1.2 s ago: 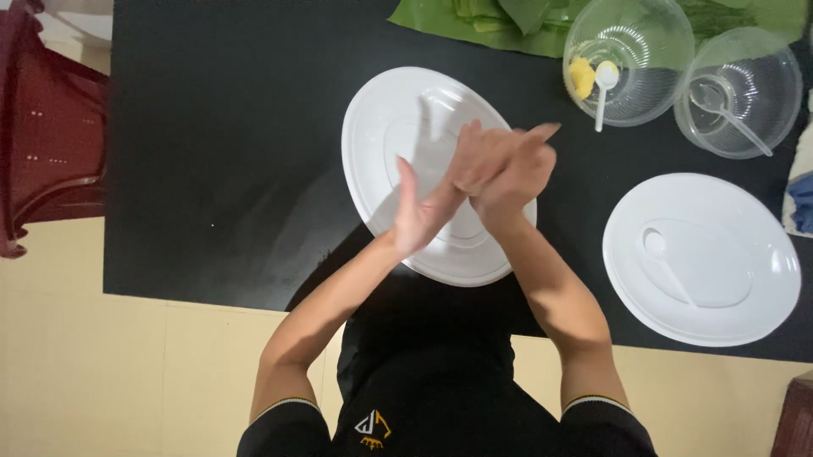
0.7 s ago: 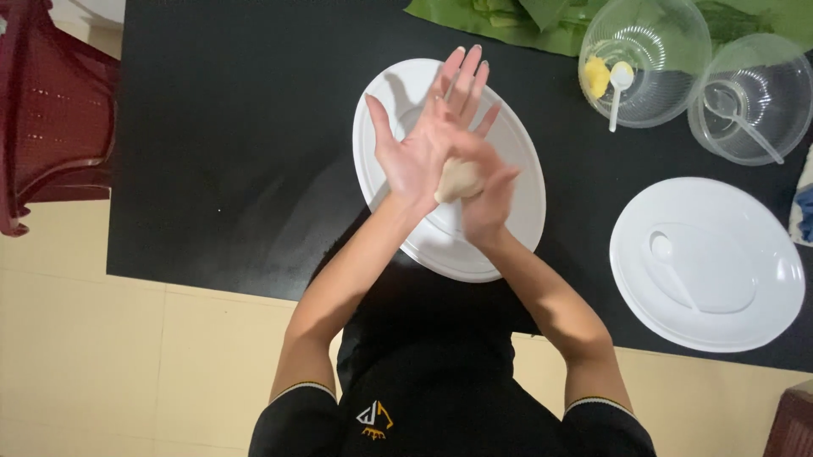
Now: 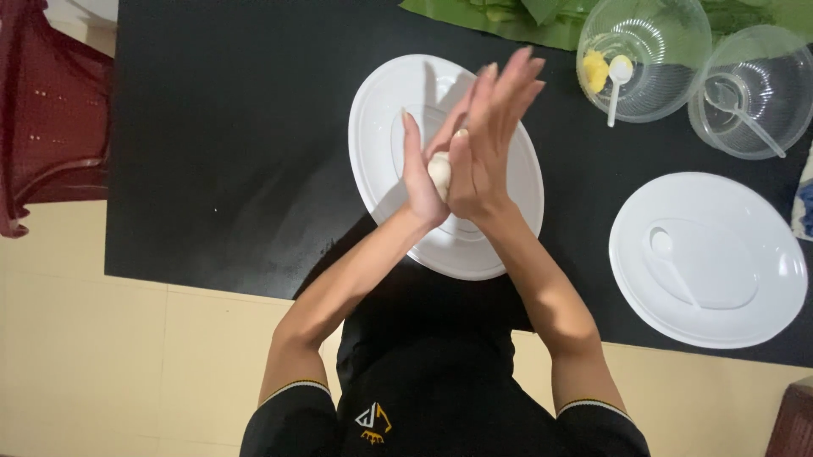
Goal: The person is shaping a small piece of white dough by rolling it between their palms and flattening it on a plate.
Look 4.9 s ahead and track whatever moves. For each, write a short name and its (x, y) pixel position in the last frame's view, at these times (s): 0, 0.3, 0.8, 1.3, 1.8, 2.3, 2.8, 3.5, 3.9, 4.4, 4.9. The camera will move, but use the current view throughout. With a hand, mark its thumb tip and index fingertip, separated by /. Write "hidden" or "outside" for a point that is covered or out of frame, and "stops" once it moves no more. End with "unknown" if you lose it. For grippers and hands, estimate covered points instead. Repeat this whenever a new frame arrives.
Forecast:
small piece of white dough: (440, 173) (445, 164) (441, 146) (453, 162) (479, 169) (474, 174) (485, 172) (463, 145) (432, 113) (436, 105) (424, 119)
left hand: (407, 113)/(480, 83) (418, 98)/(478, 131) (401, 89)/(453, 124) (483, 158)/(476, 155) (476, 186)/(488, 163) (488, 200)/(481, 191) (489, 183)/(485, 190) (451, 141)/(456, 160) (397, 111)/(427, 134) (431, 124)/(434, 145) (440, 123)/(419, 152)
right hand: (537, 128)/(489, 73) (568, 139)/(535, 65) (548, 188)/(493, 121) (434, 204)/(468, 107) (458, 191)/(470, 140) (467, 172)/(462, 156) (503, 141)/(470, 151) (550, 145)/(498, 104) (472, 192)/(474, 193) (478, 159)/(478, 158) (451, 120)/(461, 110)

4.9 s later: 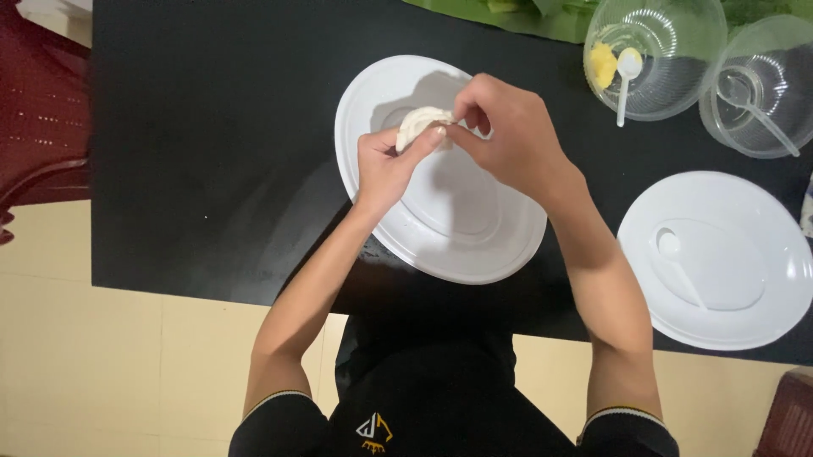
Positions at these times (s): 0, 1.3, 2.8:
small piece of white dough: (422, 126) (407, 105) (429, 137)
large white oval plate: (441, 169) (441, 169) (457, 167)
left hand: (439, 131)/(417, 160) (378, 96)/(409, 118) (430, 153)/(438, 137)
right hand: (451, 127)/(461, 118) (461, 133)/(462, 131) (483, 154)/(480, 108)

